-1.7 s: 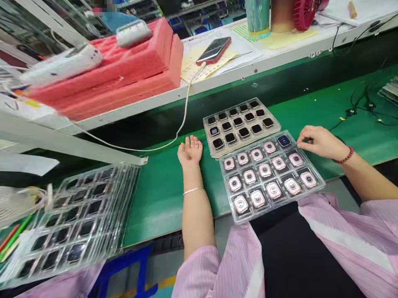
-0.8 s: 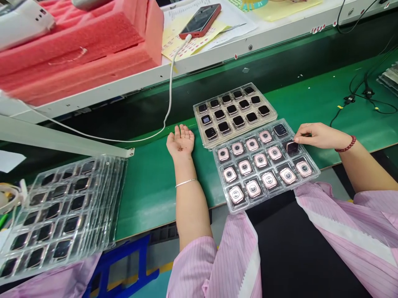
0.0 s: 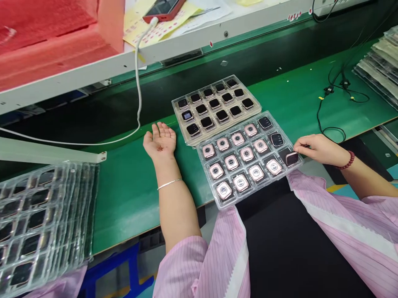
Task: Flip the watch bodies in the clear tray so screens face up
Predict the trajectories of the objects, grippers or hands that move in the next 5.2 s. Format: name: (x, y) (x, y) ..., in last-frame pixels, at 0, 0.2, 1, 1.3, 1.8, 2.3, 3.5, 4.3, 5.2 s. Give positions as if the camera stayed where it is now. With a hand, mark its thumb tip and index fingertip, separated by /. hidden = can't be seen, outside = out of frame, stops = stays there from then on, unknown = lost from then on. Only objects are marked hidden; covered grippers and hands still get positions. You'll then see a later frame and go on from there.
black charging cable: (319, 118) (319, 119) (310, 125) (309, 124) (311, 124) (308, 124) (307, 112) (302, 114) (301, 114)
right hand: (294, 149)/(298, 156) (294, 151)/(295, 157) (280, 167)/(282, 171) (280, 167)/(284, 171) (276, 159)/(283, 164) (267, 144)/(268, 147) (256, 123)/(259, 127) (245, 131)/(247, 134) (239, 129)/(244, 132)

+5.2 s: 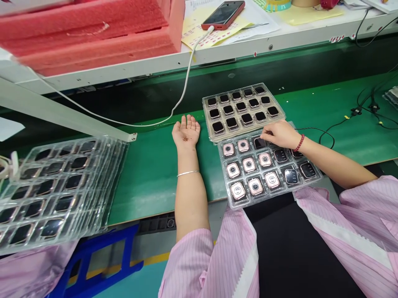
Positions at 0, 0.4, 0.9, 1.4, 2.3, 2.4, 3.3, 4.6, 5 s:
black charging cable: (326, 131) (326, 131) (327, 130) (324, 131) (327, 131) (327, 131) (325, 135) (329, 139) (328, 140)
right hand: (261, 135)/(265, 138) (269, 143)/(271, 147) (259, 139)/(260, 136) (269, 144)/(270, 147) (261, 135)/(267, 139) (262, 133)/(265, 136) (269, 149)/(274, 156) (279, 173)/(284, 178) (277, 173)/(283, 178)

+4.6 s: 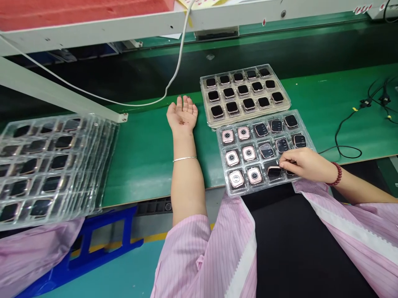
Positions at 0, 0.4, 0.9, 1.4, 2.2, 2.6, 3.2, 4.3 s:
black charging cable: (338, 131) (336, 132) (334, 132) (334, 133) (328, 133) (326, 132) (311, 138) (318, 134)
right hand: (280, 163)/(284, 169) (278, 164)/(283, 169) (276, 165)/(281, 170) (271, 163)/(272, 165) (254, 180)/(258, 180) (251, 175)/(256, 175) (252, 175)/(259, 177) (256, 156)/(259, 159)

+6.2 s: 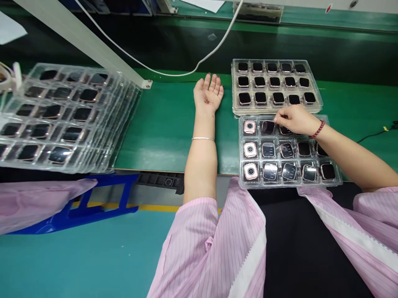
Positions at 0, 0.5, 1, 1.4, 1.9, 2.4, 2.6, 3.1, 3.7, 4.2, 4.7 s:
black charging cable: (368, 137) (369, 137) (365, 133) (366, 134) (366, 135) (357, 136) (359, 138) (359, 140) (357, 138) (358, 140) (361, 146)
right hand: (276, 119)/(280, 125) (272, 118)/(277, 122) (255, 117)/(259, 123) (252, 122)/(259, 129) (252, 118)/(265, 126) (254, 150)/(258, 154) (253, 149)/(260, 153) (257, 142)/(262, 148) (255, 146)/(259, 149) (258, 177)/(264, 180) (256, 168)/(265, 173)

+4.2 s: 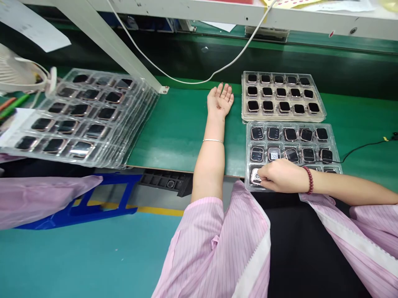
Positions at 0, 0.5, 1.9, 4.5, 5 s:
pink smartwatch body: hidden hidden (336, 172) (315, 105) (315, 105)
pink smartwatch body: (306, 134) (306, 134) (316, 129) (292, 77) (292, 77)
pink smartwatch body: (290, 134) (290, 134) (300, 126) (278, 78) (278, 78)
pink smartwatch body: (292, 154) hidden (304, 142) (280, 90) (280, 90)
pink smartwatch body: hidden hidden (313, 172) (285, 107) (285, 107)
pink smartwatch body: hidden hidden (289, 168) (267, 105) (267, 105)
pink smartwatch body: (274, 154) (274, 154) (285, 144) (265, 90) (265, 90)
pink smartwatch body: (274, 133) (274, 133) (283, 122) (264, 77) (264, 77)
pink smartwatch body: (257, 132) (257, 132) (263, 119) (250, 76) (250, 76)
pink smartwatch body: (257, 154) (257, 154) (264, 140) (250, 89) (250, 89)
pink smartwatch body: (256, 175) (259, 178) (267, 166) (251, 103) (251, 103)
clear plastic watch tray: (292, 156) (292, 156) (300, 150) (283, 92) (283, 92)
black charging cable: (359, 147) (363, 151) (383, 152) hidden hidden
right hand: (264, 180)/(269, 183) (262, 171)/(270, 176) (306, 185)/(304, 163) unknown

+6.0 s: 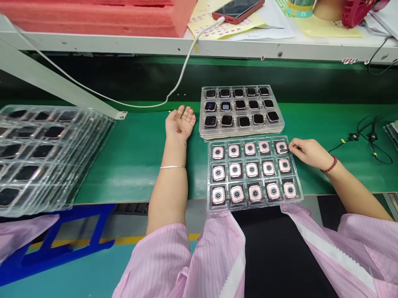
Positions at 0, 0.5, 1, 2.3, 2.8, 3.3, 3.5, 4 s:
black charging cable: (336, 147) (336, 147) (331, 150) (330, 153) (329, 157) (328, 160) (328, 161) hidden
left hand: (176, 109)/(182, 106) (174, 108)/(180, 107) (175, 109)/(180, 107) (175, 109)/(181, 107) (176, 110)/(186, 104) (176, 110)/(184, 104) (176, 110)/(183, 107) (166, 108)/(179, 101)
right hand: (292, 148)/(291, 151) (289, 141)/(290, 146) (293, 167)/(294, 169) (297, 175)/(297, 178) unknown

